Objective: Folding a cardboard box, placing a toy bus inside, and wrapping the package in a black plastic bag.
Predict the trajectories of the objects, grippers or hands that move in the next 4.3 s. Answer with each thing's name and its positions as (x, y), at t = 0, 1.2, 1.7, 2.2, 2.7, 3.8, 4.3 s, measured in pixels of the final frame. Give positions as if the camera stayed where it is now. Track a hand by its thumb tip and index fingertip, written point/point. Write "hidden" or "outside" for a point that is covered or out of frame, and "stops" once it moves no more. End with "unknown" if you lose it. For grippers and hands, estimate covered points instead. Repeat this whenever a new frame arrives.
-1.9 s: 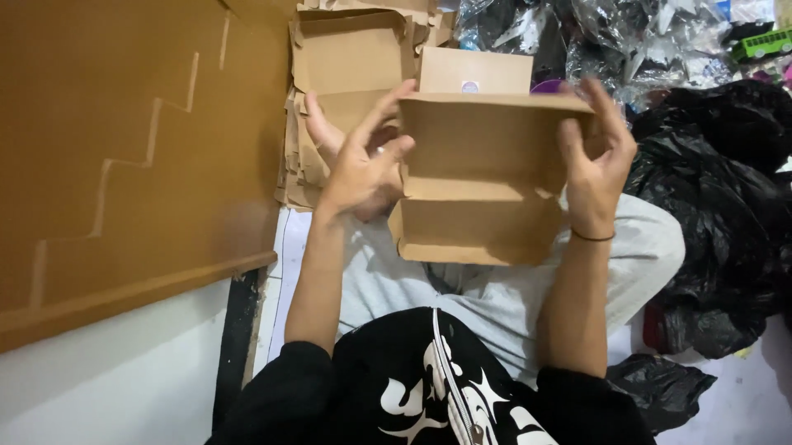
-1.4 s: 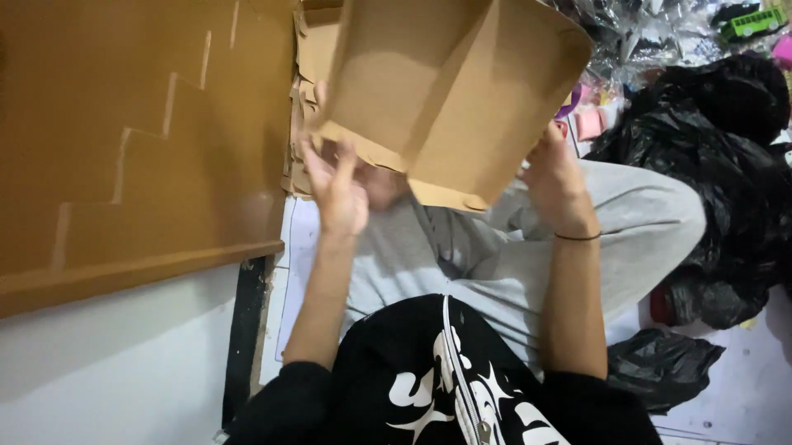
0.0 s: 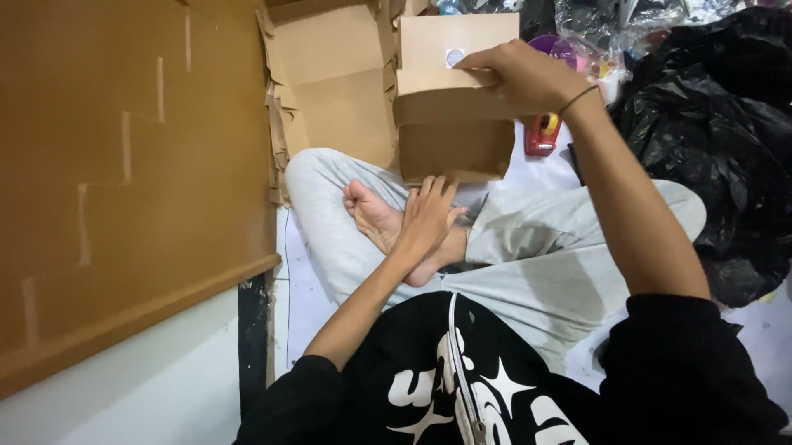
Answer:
left hand: (463, 208)/(454, 179) (473, 196)/(459, 195) (503, 193)/(510, 176) (505, 193)/(505, 191) (526, 196)/(527, 189) (681, 236)/(683, 232) (673, 227)/(693, 215)
right hand: (498, 88)/(459, 70) (536, 146)/(542, 144) (522, 175)/(504, 183) (540, 183)/(511, 191) (538, 196)/(542, 185) (690, 329)/(714, 326) (667, 229)/(707, 230)

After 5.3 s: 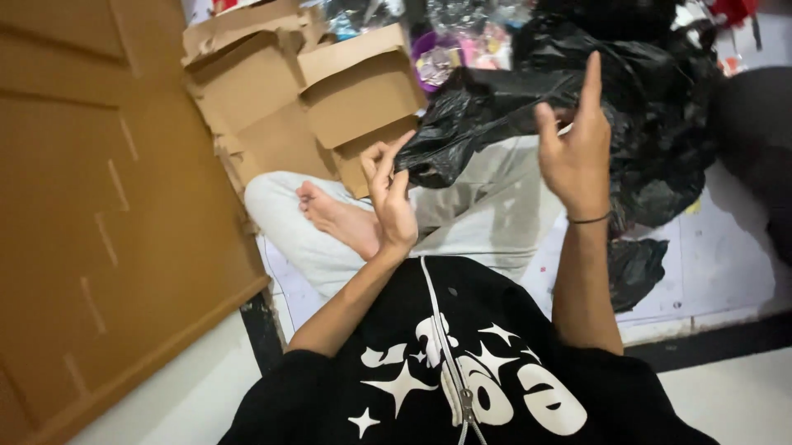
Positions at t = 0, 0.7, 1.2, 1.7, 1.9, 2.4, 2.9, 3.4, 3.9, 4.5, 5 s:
small black plastic bag: (483, 117) (403, 165) (401, 172) (390, 164) (392, 168) (401, 165) (402, 162) (396, 150) (393, 155) (373, 156) (373, 156)
left hand: (407, 174)/(414, 138) (398, 189)/(346, 145) (335, 169)/(332, 155) (336, 159)/(336, 152) (329, 155)/(328, 147) (348, 153)/(348, 144) (358, 158)/(344, 149) (354, 147)/(327, 121) (371, 158)/(351, 129) (529, 115)/(537, 103) (515, 133)/(519, 124)
right hand: (544, 111)/(599, 57) (398, 125)/(397, 119) (417, 147)/(407, 134) (394, 145)/(403, 116) (424, 147)/(409, 112) (380, 162)/(381, 165) (382, 167)/(397, 158) (381, 154)/(388, 149) (444, 149)/(423, 149) outside outside

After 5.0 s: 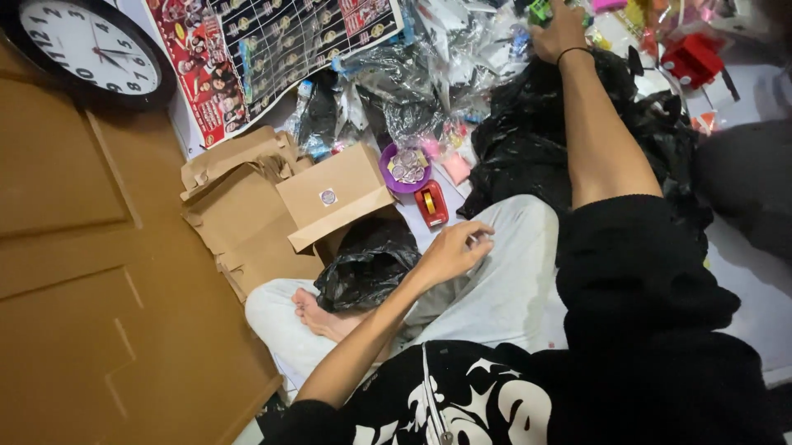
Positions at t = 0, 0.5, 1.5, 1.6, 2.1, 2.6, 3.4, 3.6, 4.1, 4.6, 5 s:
small black plastic bag: (368, 265) (368, 265) (368, 265) (368, 265) (368, 265) (370, 267) (356, 303) (383, 300) (414, 268) (400, 272) (376, 283)
green toy bus: (543, 11) (571, 2) (406, 292) (389, 309) (383, 316) (389, 317) hidden hidden hidden hidden hidden
left hand: (485, 247)/(490, 235) (483, 252)/(487, 242) (398, 305)/(374, 263) (384, 329)/(357, 286) (358, 333)/(340, 306) (336, 288)/(302, 289) (396, 384)/(401, 377) (402, 442)/(409, 422) (286, 355)/(279, 308) (294, 329)/(311, 300) (319, 316)/(319, 294)
right hand: (535, 28)/outside (524, 22)/(542, 2) (425, 276)/(398, 261) (414, 285)/(389, 278) (392, 318)/(379, 301) (400, 306)/(386, 294) (393, 306)/(381, 270) (385, 303)/(375, 269) (396, 315)/(391, 286) (358, 331)/(360, 308) (339, 369)/(345, 353)

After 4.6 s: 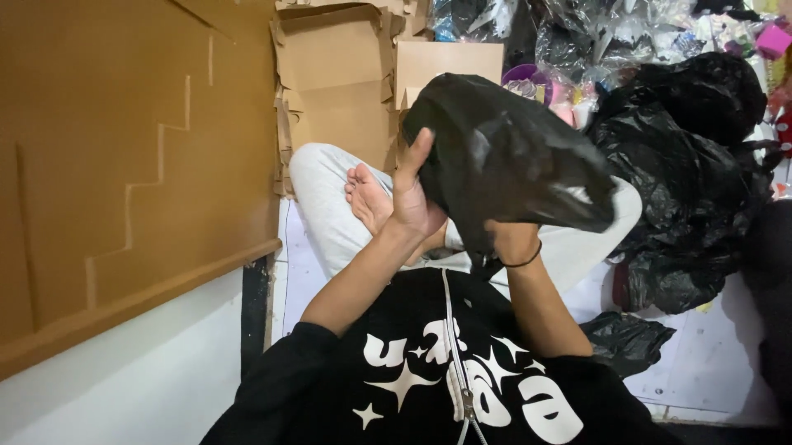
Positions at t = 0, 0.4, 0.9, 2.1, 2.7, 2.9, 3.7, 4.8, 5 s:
small black plastic bag: (505, 161) (486, 155) (469, 156) (474, 171) (424, 171) (401, 176) (430, 231) (423, 237) (425, 239)
green toy bus: hidden hidden hidden hidden (524, 198) (561, 196) (495, 170) (489, 166) (488, 168)
left hand: (423, 134)/(447, 120) (438, 144)/(441, 127) (420, 127)/(442, 120) (419, 142)/(438, 120) (377, 153)/(383, 130) (404, 173)/(414, 128) (479, 192)/(469, 125) (476, 193)/(463, 131) (465, 194)/(462, 133)
right hand: (448, 189)/(460, 169) (460, 191)/(473, 179) (487, 228)/(501, 207) (491, 204)/(489, 162) (512, 225)/(512, 184) (580, 198)/(577, 155) (491, 210)/(530, 133) (531, 196)/(610, 120) (487, 220)/(610, 121)

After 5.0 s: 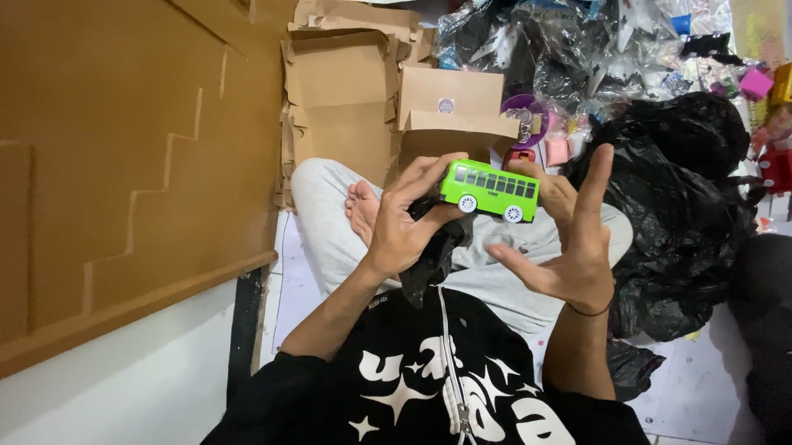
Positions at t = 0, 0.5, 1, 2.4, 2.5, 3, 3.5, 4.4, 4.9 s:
small black plastic bag: (433, 256) (441, 249) (440, 249) (439, 252) (442, 253) (434, 249) (451, 195) (469, 202) (450, 208)
green toy bus: (490, 190) (494, 190) (488, 184) (494, 182) (497, 183) (489, 180) (572, 271) (537, 166) (485, 202)
left hand: (467, 214)/(465, 157) (471, 210)/(465, 156) (467, 205)/(465, 154) (461, 206)/(465, 155) (472, 206)/(469, 155) (461, 203)/(462, 149) (401, 129)/(418, 125) (431, 169)/(458, 144) (423, 155)/(426, 159)
right hand: (488, 239)/(604, 151) (517, 218)/(591, 136) (519, 214)/(591, 129) (464, 224)/(584, 125) (472, 205)/(569, 123) (484, 221)/(562, 125) (584, 289)/(539, 234) (562, 195)/(535, 158) (522, 208)/(491, 187)

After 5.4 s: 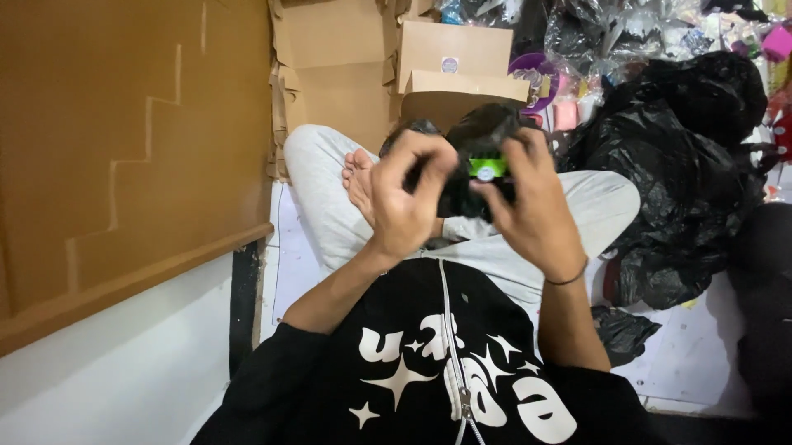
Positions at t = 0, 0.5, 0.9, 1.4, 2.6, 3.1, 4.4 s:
small black plastic bag: (468, 148) (489, 178) (508, 195) (495, 185) (490, 150) (485, 128) (477, 141)
left hand: (455, 151)/(458, 160) (506, 293)/(505, 293) (429, 185)/(396, 131) (455, 142)/(430, 109) (498, 188)/(487, 114) (488, 140)/(473, 85) (472, 173)/(453, 123)
right hand: (472, 184)/(493, 149) (474, 176)/(479, 141) (489, 217)/(490, 176) (543, 213)/(539, 204) (509, 167)/(495, 127) (511, 134)/(511, 101) (516, 118)/(481, 93)

